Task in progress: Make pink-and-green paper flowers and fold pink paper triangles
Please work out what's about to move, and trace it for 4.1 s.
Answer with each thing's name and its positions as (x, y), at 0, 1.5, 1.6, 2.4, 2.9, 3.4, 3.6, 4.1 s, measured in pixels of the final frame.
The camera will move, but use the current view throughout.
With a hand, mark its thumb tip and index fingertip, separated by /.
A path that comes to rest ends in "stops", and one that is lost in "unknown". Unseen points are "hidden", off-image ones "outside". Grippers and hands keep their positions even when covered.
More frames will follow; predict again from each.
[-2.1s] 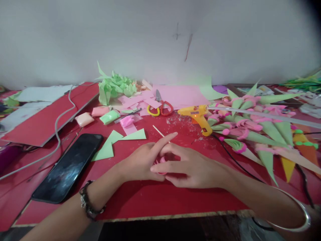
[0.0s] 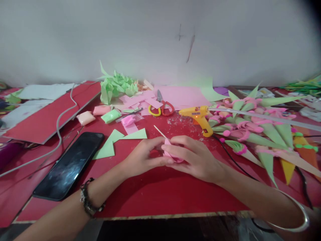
pink rolled paper flower: (172, 151) (174, 151) (174, 150) (175, 158) (174, 155) (175, 154) (175, 154) (177, 147)
left hand: (174, 161)/(171, 153) (172, 160)/(172, 146) (173, 160)/(172, 147) (172, 157)/(171, 157) (171, 153)/(168, 156) (171, 154)/(169, 152) (171, 153)/(170, 151) (149, 145)/(147, 130)
right hand: (170, 162)/(163, 152) (172, 161)/(162, 154) (172, 161)/(162, 155) (170, 164)/(163, 155) (170, 161)/(164, 152) (172, 158)/(165, 152) (172, 158)/(165, 152) (173, 151)/(168, 145)

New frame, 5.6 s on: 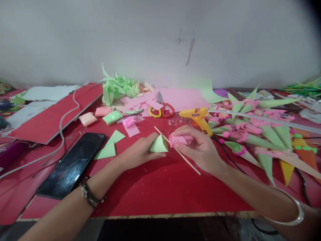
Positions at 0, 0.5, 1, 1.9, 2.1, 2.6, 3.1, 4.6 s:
pink rolled paper flower: (180, 140) (176, 144) (176, 144) (179, 144) (179, 144) (179, 145) (177, 148) (176, 142)
green paper cone: (159, 145) (160, 150) (160, 151) (162, 146) (162, 146) (162, 146) (161, 147) (165, 143)
left hand: (167, 155)/(159, 148) (169, 161)/(160, 153) (168, 160)/(159, 153) (163, 152)/(161, 139) (165, 151)/(161, 141) (163, 152)/(158, 153) (164, 153)/(162, 155) (161, 150)/(162, 143)
right hand: (176, 145)/(174, 137) (174, 147)/(169, 142) (174, 146)/(171, 142) (173, 148)/(171, 143) (174, 147)/(172, 143) (175, 149)/(172, 146) (175, 155)/(170, 150) (178, 145)/(165, 134)

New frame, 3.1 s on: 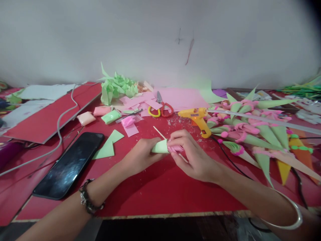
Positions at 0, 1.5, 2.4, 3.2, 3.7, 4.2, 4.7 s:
pink rolled paper flower: (176, 148) (175, 142) (178, 139) (177, 139) (175, 137) (173, 138) (177, 140)
green paper cone: (160, 147) (163, 143) (165, 143) (165, 142) (163, 141) (162, 142) (163, 144)
left hand: (163, 153)/(161, 154) (159, 149)/(161, 143) (161, 149)/(162, 144) (165, 147)/(164, 145) (163, 143)/(162, 146) (166, 147)/(161, 145) (168, 151)/(160, 143)
right hand: (174, 155)/(169, 150) (177, 144)/(164, 133) (176, 143)/(169, 135) (175, 143)/(167, 136) (179, 142)/(168, 125) (176, 149)/(166, 128) (174, 144)/(173, 139)

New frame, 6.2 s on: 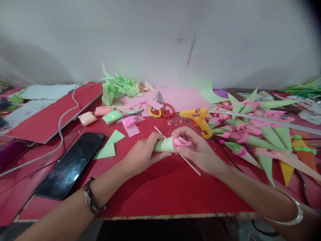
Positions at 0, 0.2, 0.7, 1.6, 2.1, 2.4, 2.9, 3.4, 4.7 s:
pink rolled paper flower: (181, 143) (181, 143) (178, 139) (174, 146) (172, 150) (176, 139) (174, 140) (176, 132) (180, 138)
green paper cone: (165, 145) (165, 145) (164, 142) (166, 148) (171, 152) (173, 154) (172, 158) (168, 147) (168, 143)
left hand: (168, 153)/(162, 142) (168, 154)/(162, 142) (169, 151)/(162, 141) (172, 156)/(174, 147) (174, 162)/(175, 159) (174, 167)/(177, 170) (172, 165)/(178, 169) (166, 145)/(174, 160) (171, 152)/(167, 148)
right hand: (176, 146)/(177, 142) (174, 148)/(176, 142) (175, 150)/(171, 133) (170, 155)/(166, 143) (173, 161)/(163, 144) (183, 141)/(169, 141) (177, 143)/(170, 139) (181, 140)/(173, 134) (176, 146)/(171, 139)

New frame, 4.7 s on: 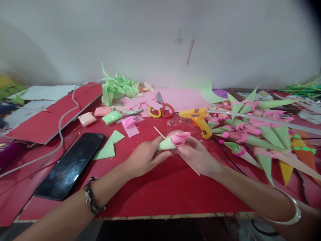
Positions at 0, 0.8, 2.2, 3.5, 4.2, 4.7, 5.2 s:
pink rolled paper flower: (180, 138) (179, 138) (161, 128) (162, 129) (159, 148) (160, 153) (155, 140)
green paper cone: (167, 143) (166, 143) (153, 138) (154, 140) hidden hidden hidden
left hand: (171, 152)/(167, 148) (170, 150)/(165, 149) (160, 145)/(158, 142) (159, 151)/(155, 156) (155, 148)/(162, 146) (150, 153)/(156, 156) (156, 148)/(159, 150)
right hand: (175, 146)/(170, 139) (173, 148)/(168, 140) (154, 137)/(151, 131) (153, 136)/(151, 132) (142, 151)/(144, 145) (140, 155)/(149, 154) (145, 148)/(148, 114)

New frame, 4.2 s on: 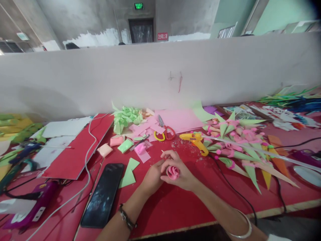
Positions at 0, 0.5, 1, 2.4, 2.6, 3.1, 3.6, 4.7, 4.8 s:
pink rolled paper flower: (173, 172) (174, 176) (170, 166) (173, 157) (179, 154) (177, 149) (177, 143) (145, 184) (145, 182)
green paper cone: hidden hidden hidden (171, 165) (174, 162) (172, 159) (174, 154) (153, 192) (153, 191)
clear bag of bright pink clay: (140, 149) (140, 149) (140, 149) (140, 149) (140, 149) (140, 149) (140, 149) (144, 143) (144, 142)
left hand: (168, 172)/(173, 169) (165, 175)/(170, 177) (170, 172)/(172, 173) (173, 176)/(171, 180) (173, 176)/(172, 182) (172, 172)/(170, 180) (163, 162)/(163, 170) (148, 147)/(146, 144) (148, 145)/(144, 140)
right hand: (162, 178)/(163, 173) (162, 182)/(168, 180) (165, 176)/(162, 149) (165, 168)/(164, 165) (167, 165)/(166, 164) (166, 166)/(165, 166) (166, 163)/(167, 162) (154, 207)/(148, 176) (151, 205)/(146, 176)

